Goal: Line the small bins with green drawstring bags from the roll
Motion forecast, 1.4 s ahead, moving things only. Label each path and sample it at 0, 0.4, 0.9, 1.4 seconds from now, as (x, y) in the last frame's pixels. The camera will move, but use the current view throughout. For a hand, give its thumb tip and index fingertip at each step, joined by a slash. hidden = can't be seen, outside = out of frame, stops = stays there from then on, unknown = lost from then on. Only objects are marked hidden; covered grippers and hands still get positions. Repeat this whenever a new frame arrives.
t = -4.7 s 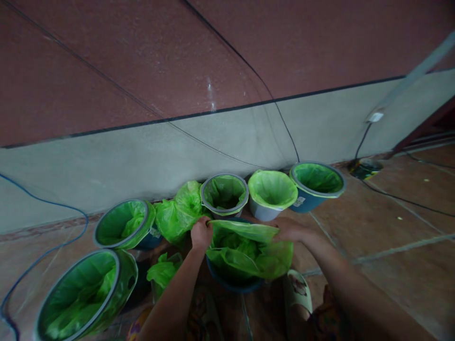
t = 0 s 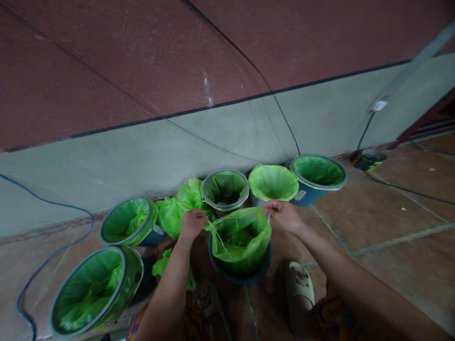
green drawstring bag: (240, 242) (241, 249) (246, 250) (240, 248)
left hand: (210, 216)/(207, 216) (239, 205)/(238, 198) (251, 224)/(253, 231) (233, 215)/(236, 222)
right hand: (264, 210)/(261, 209) (237, 223)/(234, 214) (249, 200)/(246, 204) (265, 231)/(268, 233)

